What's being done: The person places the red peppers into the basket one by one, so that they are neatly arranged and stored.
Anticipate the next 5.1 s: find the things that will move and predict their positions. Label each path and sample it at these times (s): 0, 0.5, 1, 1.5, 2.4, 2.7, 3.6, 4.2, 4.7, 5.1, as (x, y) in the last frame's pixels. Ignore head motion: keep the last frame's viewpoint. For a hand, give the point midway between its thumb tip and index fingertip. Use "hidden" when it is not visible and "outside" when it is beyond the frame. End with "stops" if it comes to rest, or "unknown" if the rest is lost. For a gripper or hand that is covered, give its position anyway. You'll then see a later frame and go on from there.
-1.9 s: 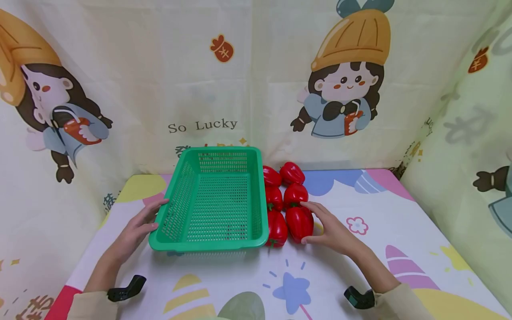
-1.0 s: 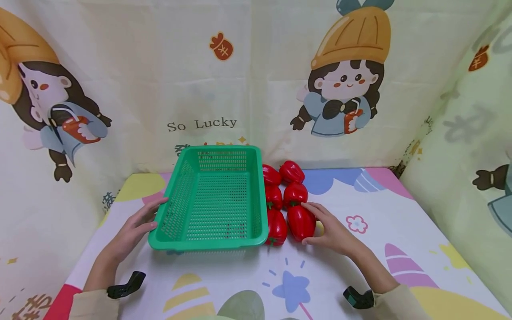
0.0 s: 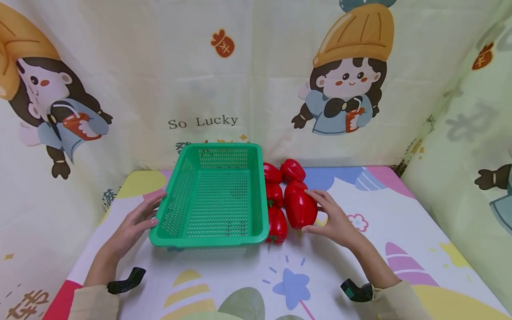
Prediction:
red bell pepper: (301, 209) (298, 203) (292, 199) (282, 196) (273, 197) (268, 198) (257, 201) (251, 206) (248, 209) (247, 210)
right hand: (304, 212) (302, 204) (297, 199) (287, 197) (278, 198) (273, 199) (261, 201) (253, 205) (249, 208) (247, 210)

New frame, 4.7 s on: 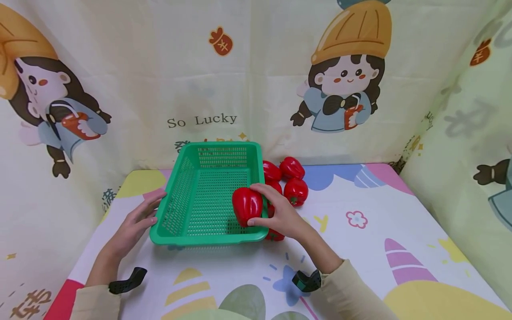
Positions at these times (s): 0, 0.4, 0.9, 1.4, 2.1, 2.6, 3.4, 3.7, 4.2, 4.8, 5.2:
red bell pepper: (248, 206) (246, 207) (246, 209) (245, 210) (238, 218) stops
right hand: (248, 205) (247, 207) (245, 209) (245, 210) (249, 207) (255, 205) (267, 206) (272, 207) (275, 204) stops

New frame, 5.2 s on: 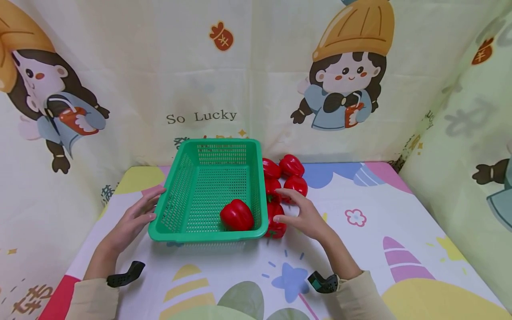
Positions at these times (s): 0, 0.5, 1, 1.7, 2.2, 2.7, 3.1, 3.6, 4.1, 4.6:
red bell pepper: (275, 221) (275, 221) (275, 221) (275, 221) (275, 219) (277, 218) (278, 212) (279, 208) (282, 206) (286, 203)
right hand: (275, 206) (276, 211) (276, 216) (274, 220) (275, 220) (277, 217) (279, 214) (284, 209) (288, 206) (291, 204)

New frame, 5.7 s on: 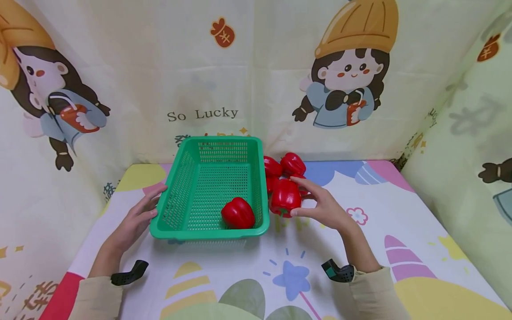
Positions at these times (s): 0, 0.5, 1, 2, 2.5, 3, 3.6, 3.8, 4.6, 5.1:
red bell pepper: (285, 197) (281, 195) (276, 195) (265, 192) (261, 191) (254, 192) (243, 196) (240, 197) (230, 204) (226, 204)
right hand: (291, 197) (287, 194) (281, 194) (271, 190) (266, 189) (259, 190) (247, 194) (244, 195) (231, 201) (229, 203)

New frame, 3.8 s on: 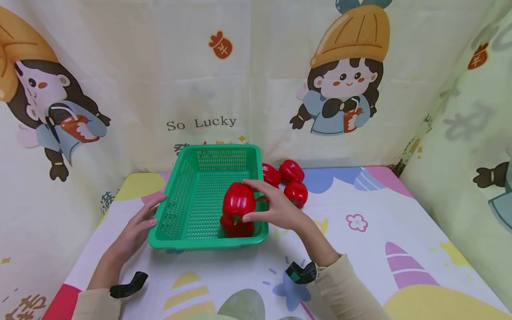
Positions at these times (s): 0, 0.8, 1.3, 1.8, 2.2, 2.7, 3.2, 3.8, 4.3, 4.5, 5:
red bell pepper: (238, 204) (228, 210) (225, 210) (221, 211) (219, 210) (213, 211) (206, 216) (201, 220) (202, 224) stops
right hand: (243, 201) (230, 208) (227, 210) (223, 210) (221, 210) (214, 211) (204, 216) (198, 220) (198, 223) (198, 225) (201, 221)

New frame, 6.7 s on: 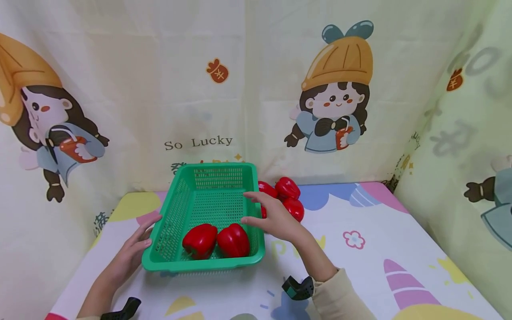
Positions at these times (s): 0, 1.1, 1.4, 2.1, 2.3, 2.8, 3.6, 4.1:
right hand: (243, 210) (270, 202) (274, 200) (284, 201) (285, 202) (287, 204) (291, 207) (292, 210)

